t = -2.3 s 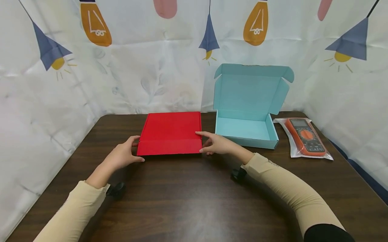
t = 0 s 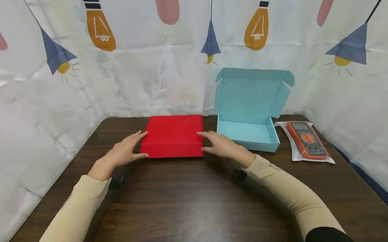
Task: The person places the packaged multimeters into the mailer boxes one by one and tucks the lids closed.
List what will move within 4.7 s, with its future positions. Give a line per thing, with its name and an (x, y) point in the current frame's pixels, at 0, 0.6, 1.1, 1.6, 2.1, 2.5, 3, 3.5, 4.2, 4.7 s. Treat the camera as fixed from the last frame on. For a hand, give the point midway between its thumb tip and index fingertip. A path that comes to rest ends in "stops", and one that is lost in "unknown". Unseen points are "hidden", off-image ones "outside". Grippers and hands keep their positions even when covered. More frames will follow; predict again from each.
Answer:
left hand: (140, 145) (152, 142) (158, 142) (158, 143) (157, 143) (157, 143) (157, 142) (157, 142) (155, 141) (154, 139)
right hand: (194, 143) (186, 145) (182, 144) (183, 145) (183, 144) (184, 144) (184, 144) (184, 142) (183, 141) (182, 139)

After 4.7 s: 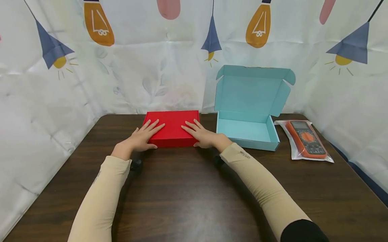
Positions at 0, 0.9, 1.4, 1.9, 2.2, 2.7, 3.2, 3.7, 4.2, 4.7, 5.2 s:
left hand: (153, 137) (155, 135) (155, 128) (167, 116) (184, 112) (202, 122) (209, 125) (213, 125) stops
right hand: (182, 138) (184, 141) (200, 143) (225, 128) (239, 121) (264, 115) (285, 113) (294, 128) stops

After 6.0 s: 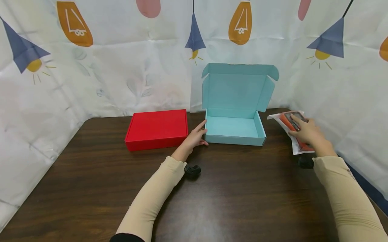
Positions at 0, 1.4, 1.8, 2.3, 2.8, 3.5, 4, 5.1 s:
orange multimeter in plastic bag: (296, 131) (291, 129) (280, 125) (263, 120) (252, 119) (243, 116) (238, 115) (232, 118)
right hand: (289, 123) (280, 124) (268, 122) (250, 118) (240, 120) (233, 117) (226, 118) (222, 123)

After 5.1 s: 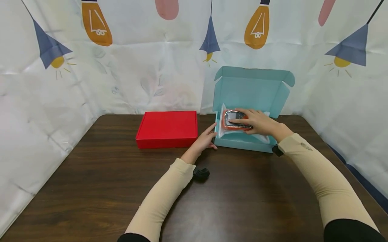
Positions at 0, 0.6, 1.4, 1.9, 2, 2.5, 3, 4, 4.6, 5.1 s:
left hand: (211, 127) (211, 127) (211, 128) (211, 128) (212, 128) (212, 128) (213, 129) (205, 106) (206, 103) (210, 105)
right hand: (233, 127) (232, 131) (230, 130) (230, 130) (230, 130) (232, 130) (240, 131) (280, 110) (273, 109) (272, 113)

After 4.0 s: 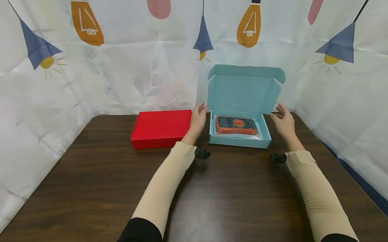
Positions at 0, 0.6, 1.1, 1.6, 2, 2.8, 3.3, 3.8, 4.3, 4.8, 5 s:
left hand: (199, 105) (200, 102) (204, 104) (205, 107) (204, 110) (203, 113) (202, 106) (201, 105) (201, 107) stops
right hand: (273, 107) (266, 107) (265, 111) (265, 113) (264, 115) (265, 118) (272, 110) (275, 111) (285, 106) (279, 109) (276, 111)

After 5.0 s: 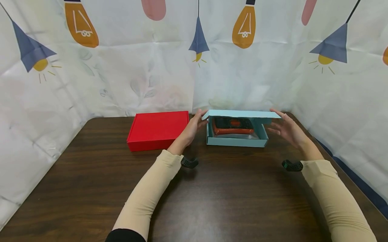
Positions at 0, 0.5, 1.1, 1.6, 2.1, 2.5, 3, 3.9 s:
left hand: (200, 110) (202, 113) (204, 120) (205, 124) (206, 128) (205, 130) (205, 132) (211, 129)
right hand: (272, 111) (269, 116) (268, 123) (266, 128) (263, 131) (263, 133) (261, 133) (253, 132)

